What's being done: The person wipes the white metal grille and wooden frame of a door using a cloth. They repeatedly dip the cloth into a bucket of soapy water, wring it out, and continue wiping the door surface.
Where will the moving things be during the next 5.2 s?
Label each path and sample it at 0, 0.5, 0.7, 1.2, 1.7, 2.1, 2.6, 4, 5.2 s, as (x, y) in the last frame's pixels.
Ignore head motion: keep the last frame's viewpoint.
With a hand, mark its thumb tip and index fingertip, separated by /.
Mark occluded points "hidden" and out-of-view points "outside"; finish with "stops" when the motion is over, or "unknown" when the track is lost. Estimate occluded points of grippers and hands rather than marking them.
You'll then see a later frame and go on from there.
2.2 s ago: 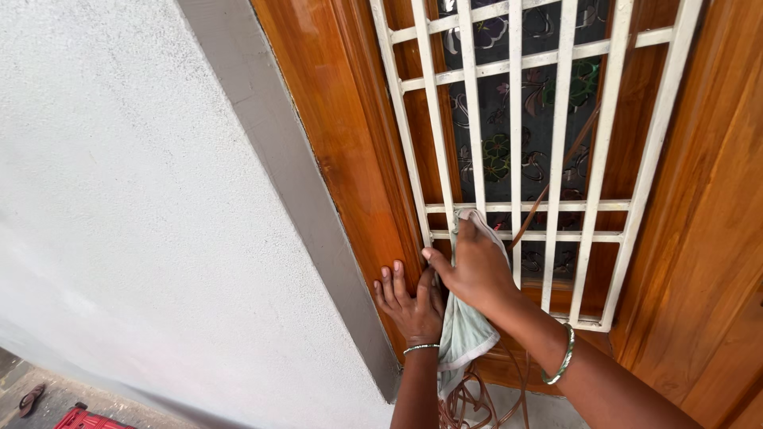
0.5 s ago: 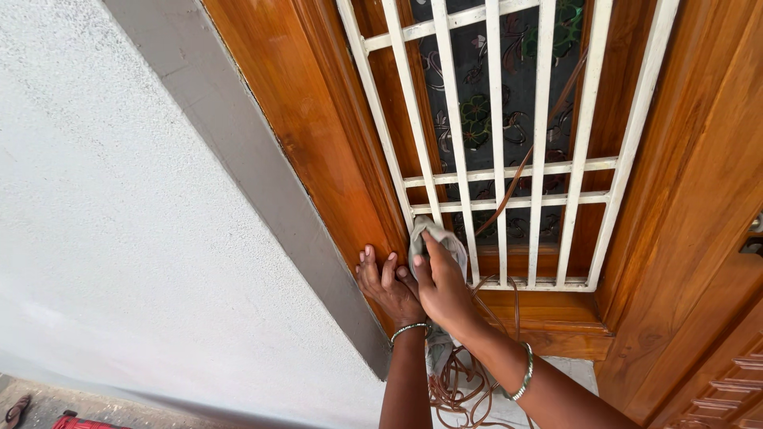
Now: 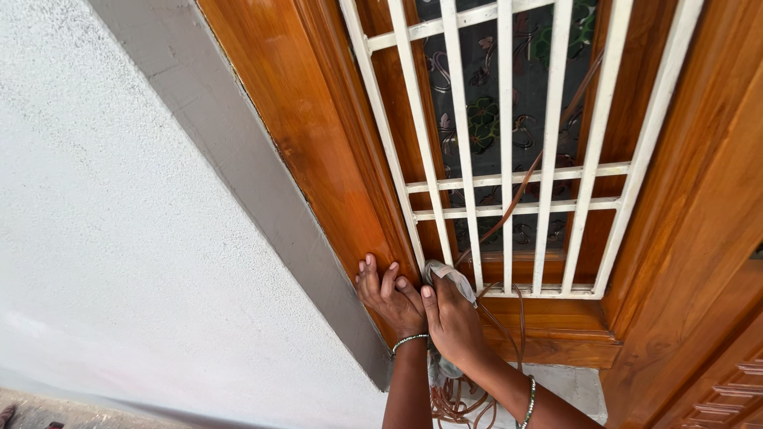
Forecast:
pale green cleaning cloth: (451, 286) (404, 276) (400, 296) (439, 304) (457, 271) (463, 302) (448, 294) (493, 279) (576, 303)
tangled brown cord: (459, 399) (459, 399) (459, 399) (459, 399) (459, 399) (459, 419) (456, 419) (452, 387) (452, 387)
left hand: (400, 278)/(394, 267) (385, 285)/(387, 265) (403, 291)/(389, 274) (385, 301)/(389, 278) (379, 325)/(377, 311) (418, 333)/(426, 327) (412, 351)/(417, 341) (530, 300)/(530, 264) (597, 331)/(576, 291)
right hand: (425, 287)/(434, 274) (387, 246)/(396, 210) (389, 278)/(403, 236) (440, 284)/(440, 273) (453, 306)/(436, 281) (477, 306)/(458, 300) (465, 303)/(456, 271) (669, 185)/(717, 134) (701, 198)/(704, 187)

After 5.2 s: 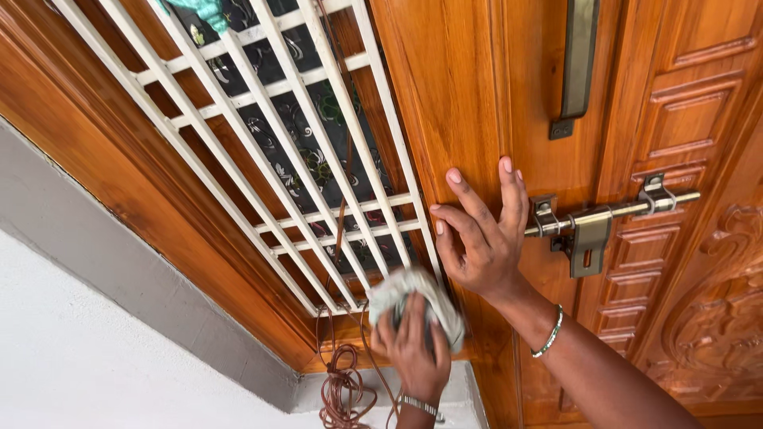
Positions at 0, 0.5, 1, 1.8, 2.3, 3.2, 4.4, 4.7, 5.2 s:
pale green cleaning cloth: (415, 300) (433, 267) (443, 308) (446, 300) (459, 347) (385, 343) (440, 345) (435, 335) (421, 317)
left hand: (432, 320)/(413, 291) (426, 261)/(408, 235) (443, 302)/(432, 284) (419, 245)/(418, 251) (436, 299)/(433, 311) (353, 331)/(345, 322) (436, 318)/(416, 289) (430, 322)/(419, 286) (426, 325)/(420, 290)
right hand: (442, 214)/(439, 207) (440, 224)/(437, 220) (441, 222)/(439, 223) (453, 225)/(445, 230) (452, 228)/(441, 232) (450, 235)/(441, 245) (447, 245)/(439, 253) (449, 244)/(444, 254) (455, 246)/(447, 255)

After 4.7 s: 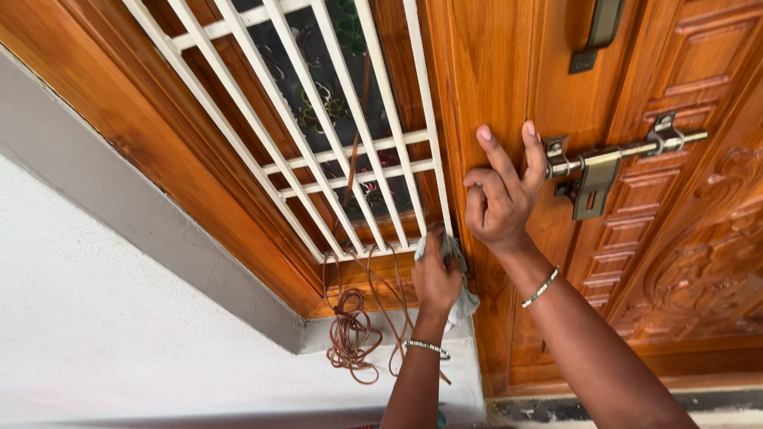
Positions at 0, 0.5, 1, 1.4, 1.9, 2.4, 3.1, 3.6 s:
pale green cleaning cloth: (454, 272) (438, 257) (435, 281) (438, 267) (408, 266) (415, 267) (342, 379) (380, 348)
tangled brown cord: (352, 334) (352, 334) (352, 334) (352, 334) (352, 334) (352, 334) (352, 334) (384, 307)
left hand: (449, 260)/(437, 225) (443, 264)/(437, 230) (435, 286)/(426, 244) (426, 257)/(424, 223) (413, 277)/(390, 238) (402, 256)/(401, 227) (292, 350)/(312, 345) (383, 291)/(369, 279)
right hand: (481, 172)/(474, 184) (487, 174)/(478, 185) (488, 175)/(479, 188) (493, 173)/(482, 182) (493, 173)/(483, 184) (492, 172)/(484, 184) (477, 227)/(468, 233) (399, 303)/(402, 300)

